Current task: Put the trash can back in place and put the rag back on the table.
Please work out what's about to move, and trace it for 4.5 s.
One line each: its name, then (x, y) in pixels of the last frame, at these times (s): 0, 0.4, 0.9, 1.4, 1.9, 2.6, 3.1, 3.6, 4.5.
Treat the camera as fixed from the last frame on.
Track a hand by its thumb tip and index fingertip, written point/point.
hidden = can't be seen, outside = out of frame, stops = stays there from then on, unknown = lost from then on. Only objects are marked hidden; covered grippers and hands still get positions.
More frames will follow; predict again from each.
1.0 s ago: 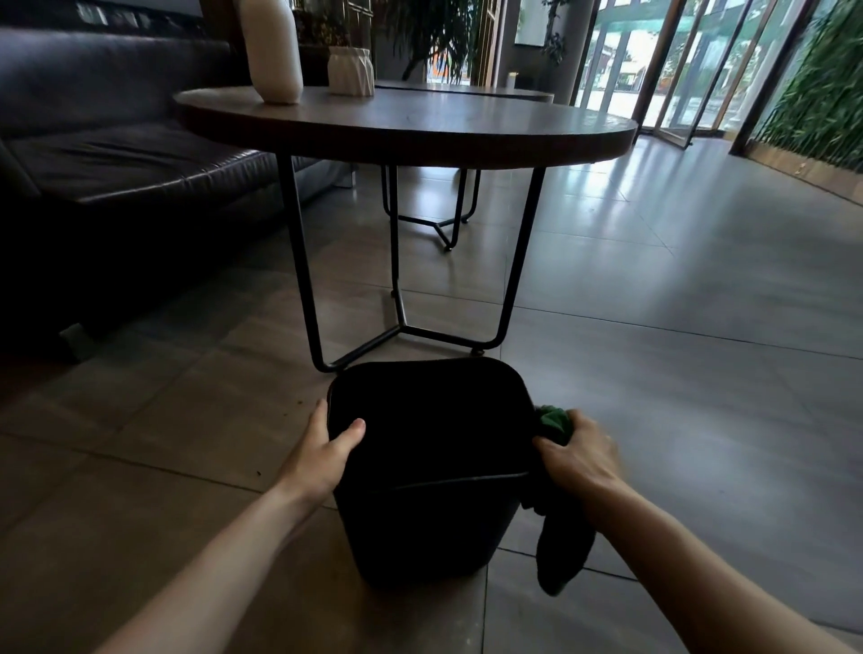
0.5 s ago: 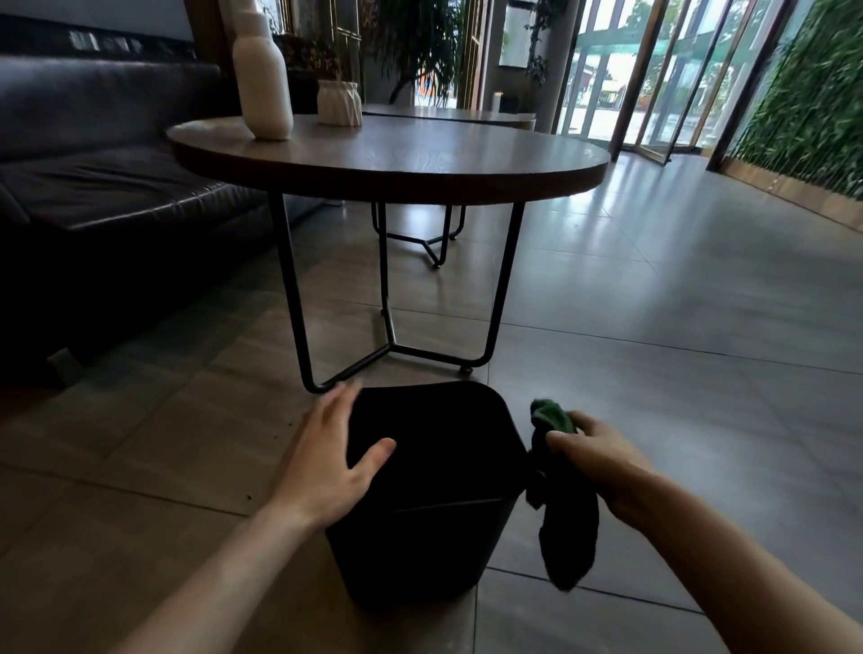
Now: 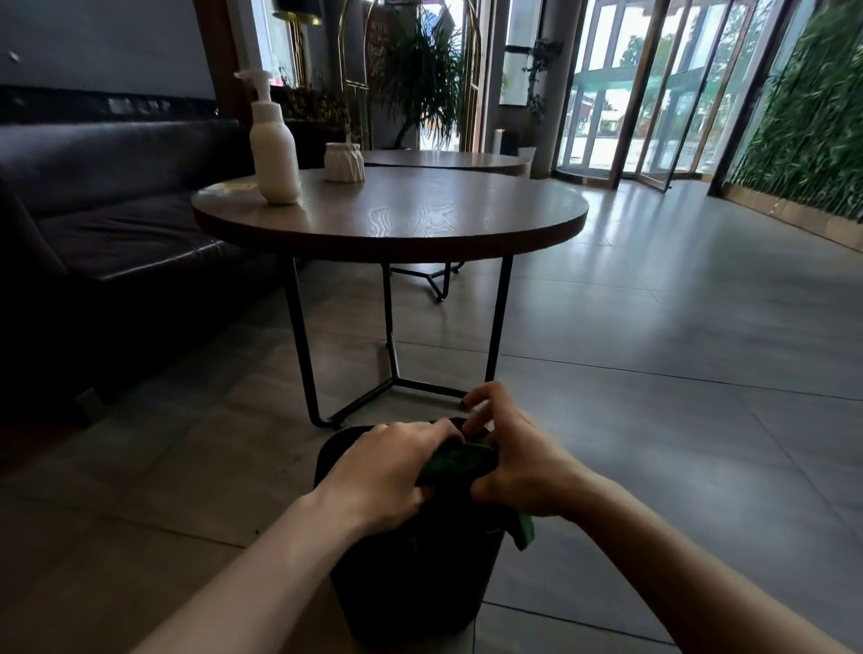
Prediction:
green rag: (465, 476) (436, 467) (392, 471) (378, 338) hidden outside outside (476, 132) (482, 182)
left hand: (448, 484)/(470, 429) (397, 479)/(417, 443) (346, 495)/(376, 456) (247, 402)/(333, 329) unknown
right hand: (462, 489)/(461, 404) (463, 482)/(446, 437) (441, 475)/(414, 434) (462, 366)/(417, 326) unknown

